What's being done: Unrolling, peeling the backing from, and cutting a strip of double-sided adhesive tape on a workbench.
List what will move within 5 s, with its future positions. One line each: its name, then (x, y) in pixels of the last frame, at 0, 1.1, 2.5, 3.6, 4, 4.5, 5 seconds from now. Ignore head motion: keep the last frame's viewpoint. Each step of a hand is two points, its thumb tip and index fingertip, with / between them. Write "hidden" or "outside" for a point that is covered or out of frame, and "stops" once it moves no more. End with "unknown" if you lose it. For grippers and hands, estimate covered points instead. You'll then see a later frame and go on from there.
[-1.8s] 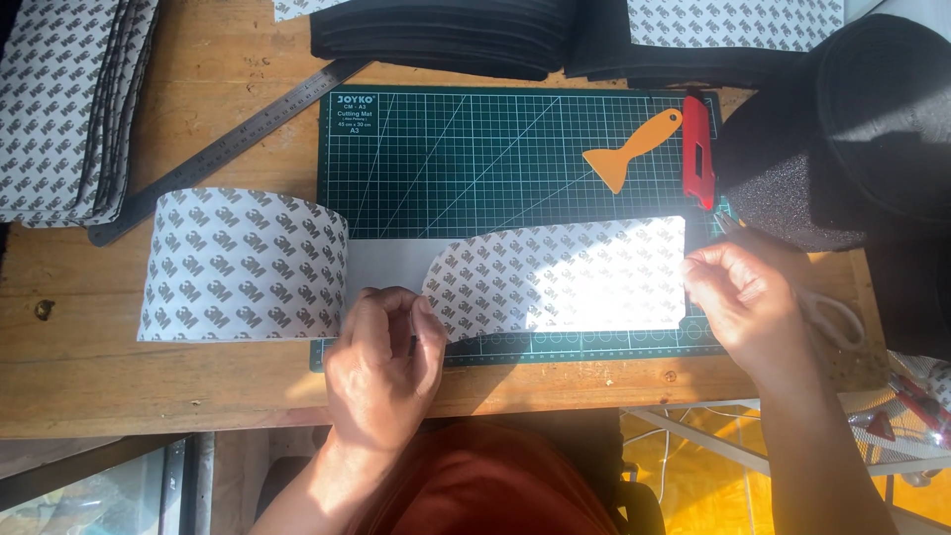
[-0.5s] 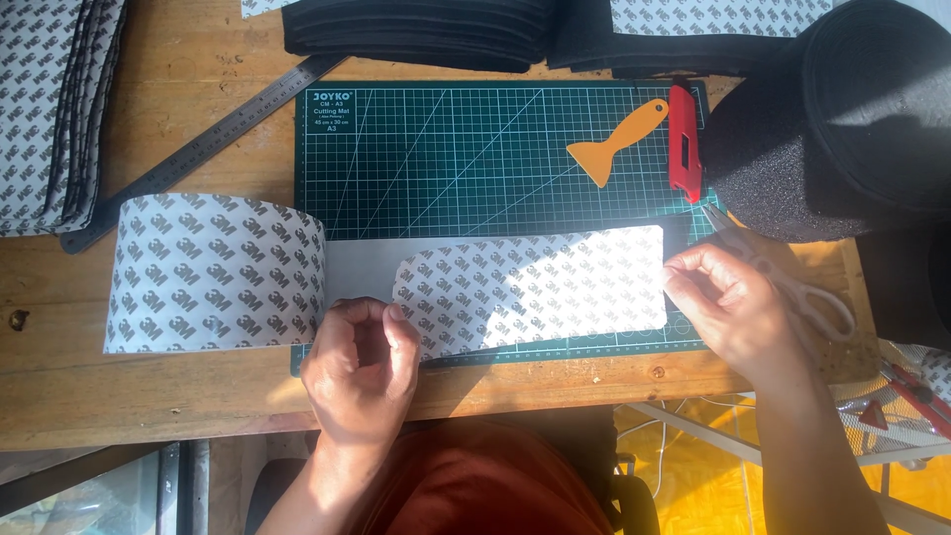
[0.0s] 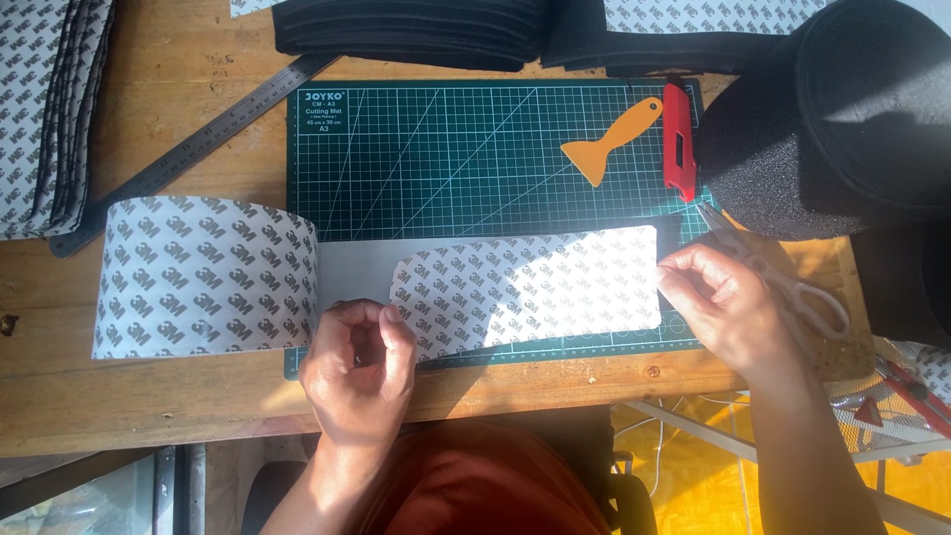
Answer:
left hand: (390, 312)/(386, 320) (392, 309)/(385, 310) (396, 304)/(384, 301) (400, 303)/(388, 298) stops

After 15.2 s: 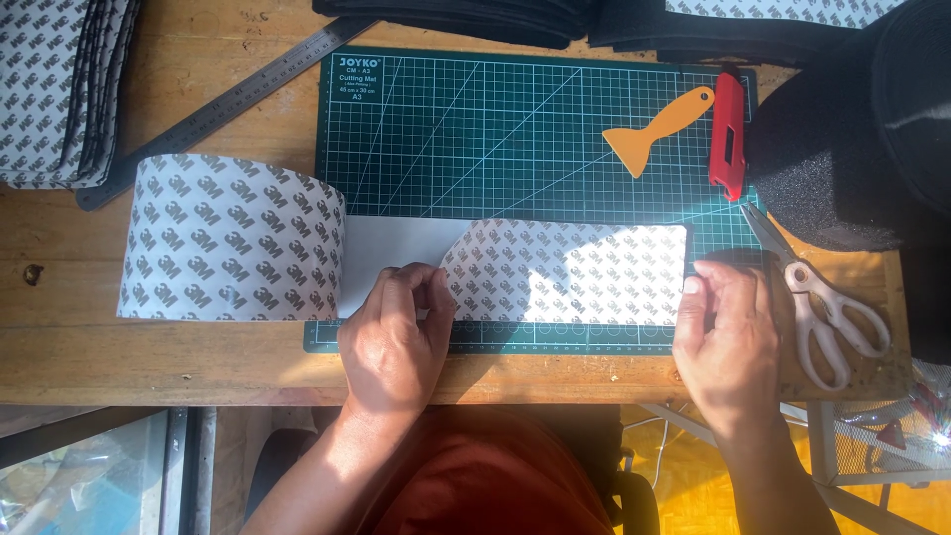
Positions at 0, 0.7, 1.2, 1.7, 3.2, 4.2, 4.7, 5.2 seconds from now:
left hand: (436, 276)/(425, 276) (435, 277)/(428, 279) (430, 275)/(425, 277) (426, 271)/(420, 269) (421, 265)/(413, 271) (557, 348)/(496, 242) (554, 341)/(473, 239) (533, 334)/(459, 233)
right hand: (695, 286)/(704, 267) (629, 310)/(653, 291) (629, 309)/(650, 287) (630, 310)/(649, 287) (630, 309)/(649, 284) (571, 313)/(595, 240) (613, 307)/(648, 235) (619, 307)/(649, 237)

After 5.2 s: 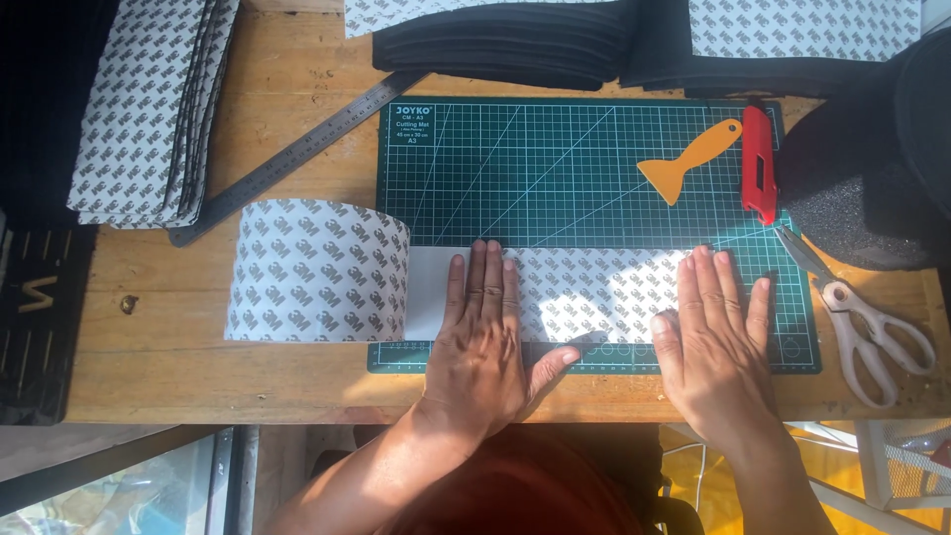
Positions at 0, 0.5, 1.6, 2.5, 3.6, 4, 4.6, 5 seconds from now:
white-handled scissors: (841, 300) (841, 300) (841, 300) (841, 300) (834, 299) (837, 302) (850, 323) (866, 335)
left hand: (581, 355)/(507, 262) (592, 388)/(548, 281) (586, 386)/(528, 275) (564, 377)/(509, 278) (297, 337)/(201, 292) (282, 314)/(227, 274) (282, 311)/(252, 284) (281, 311)/(254, 287)
right hand: (660, 328)/(686, 261) (591, 366)/(603, 294) (690, 301)/(745, 242) (712, 342)/(719, 303) (822, 333)/(858, 302) (838, 336)/(864, 305) (849, 350)/(866, 318) (870, 383)/(896, 334)

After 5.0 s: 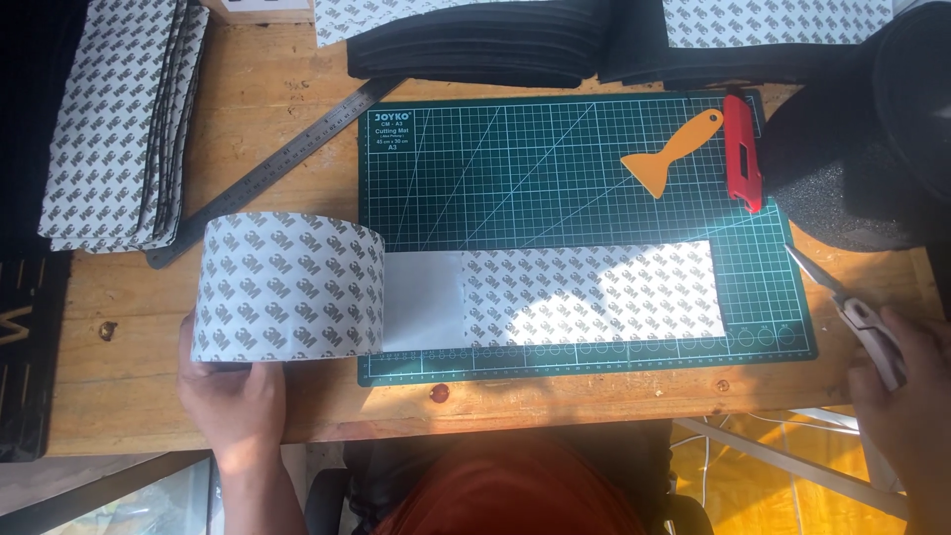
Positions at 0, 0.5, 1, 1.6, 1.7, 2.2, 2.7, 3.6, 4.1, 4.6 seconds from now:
wide roll of 3M tape: (290, 287) (292, 282) (299, 279) (301, 277) (303, 277) (307, 279) (307, 279) (306, 283) (299, 279) (299, 278)
white-handled scissors: (860, 314) (754, 413) (556, 445) (477, 434) (470, 430) (468, 409) (461, 403) (464, 406) (466, 410) (475, 415)
left hand: (264, 324)/(234, 301) (263, 322)/(240, 303) (270, 312)/(248, 297) (270, 312)/(243, 288) (272, 312)/(245, 287) (274, 319)/(241, 282) (274, 316)/(240, 281) (274, 320)/(241, 280) (274, 341)/(183, 285) (383, 454)/(412, 390)
right hand: (867, 362)/(890, 311) (795, 469)/(735, 404) (590, 484)/(542, 464) (502, 504)/(467, 459) (488, 496)/(453, 467) (480, 470)/(463, 421) (472, 465)/(461, 415) (477, 463)/(464, 418) (479, 469)/(465, 419) (482, 476)/(471, 421)

